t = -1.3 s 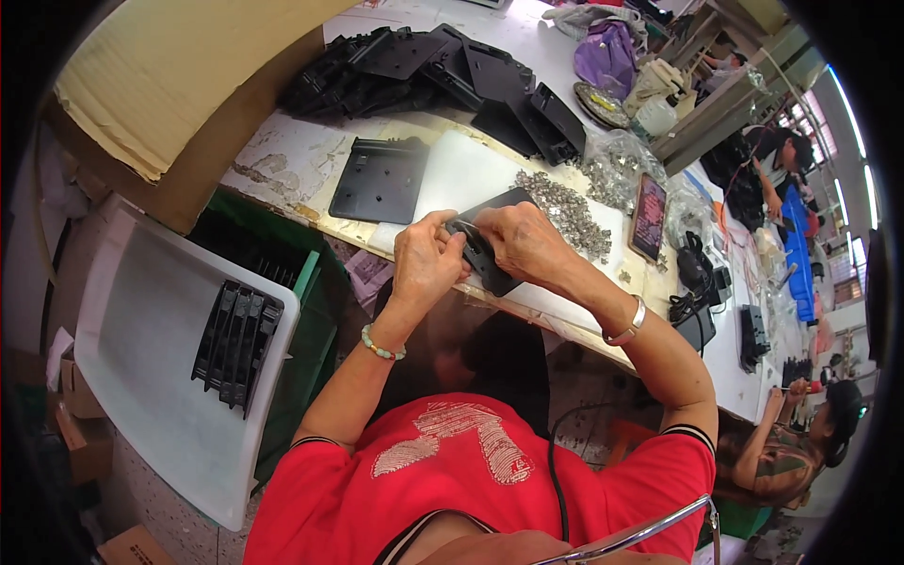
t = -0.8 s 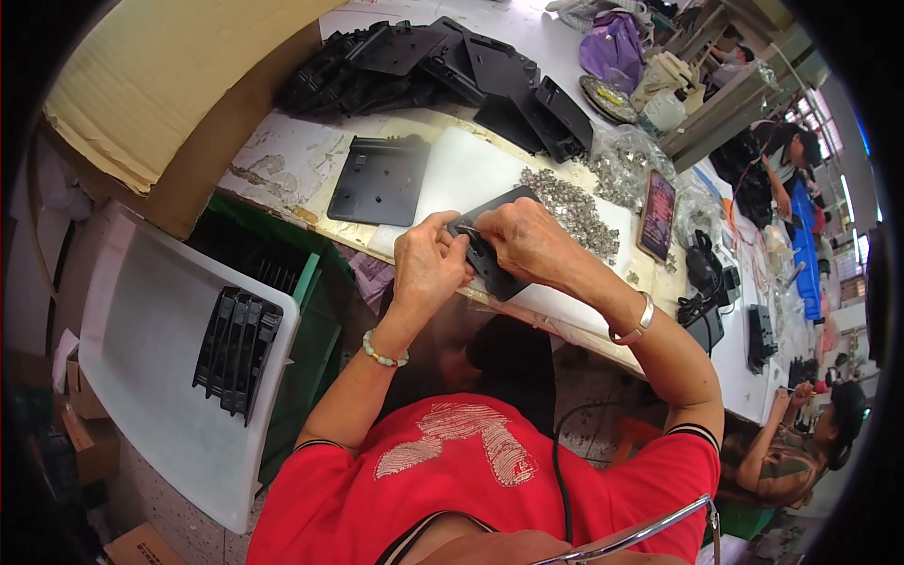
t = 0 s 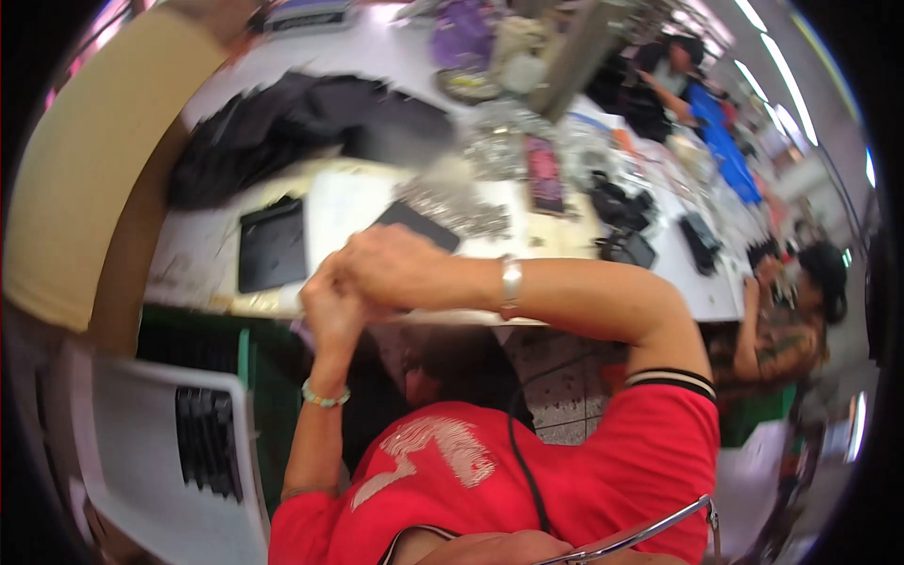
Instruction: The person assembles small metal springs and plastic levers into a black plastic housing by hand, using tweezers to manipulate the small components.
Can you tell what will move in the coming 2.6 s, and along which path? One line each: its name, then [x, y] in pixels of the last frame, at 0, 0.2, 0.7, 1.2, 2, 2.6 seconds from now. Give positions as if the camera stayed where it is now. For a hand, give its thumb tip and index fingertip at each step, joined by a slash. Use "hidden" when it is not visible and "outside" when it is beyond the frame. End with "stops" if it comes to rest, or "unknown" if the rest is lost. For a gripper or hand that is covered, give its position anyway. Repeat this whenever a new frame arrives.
black plastic housing: [405, 251] [407, 256] [403, 258] [410, 260] [384, 277] [391, 291]
thin metal tweezers: [400, 227] [409, 220] [429, 202] [456, 217] hidden hidden
left hand: [356, 266]/[355, 251] [353, 270]/[347, 256] [345, 265]/[344, 249] [351, 230]/[360, 222] [337, 235]/[343, 232] [337, 249]/[344, 242]
right hand: [368, 289]/[359, 281] [372, 268]/[378, 260] [431, 219]/[435, 210] [447, 234]/[458, 240] [457, 222]/[455, 215] [462, 240]/[463, 232]

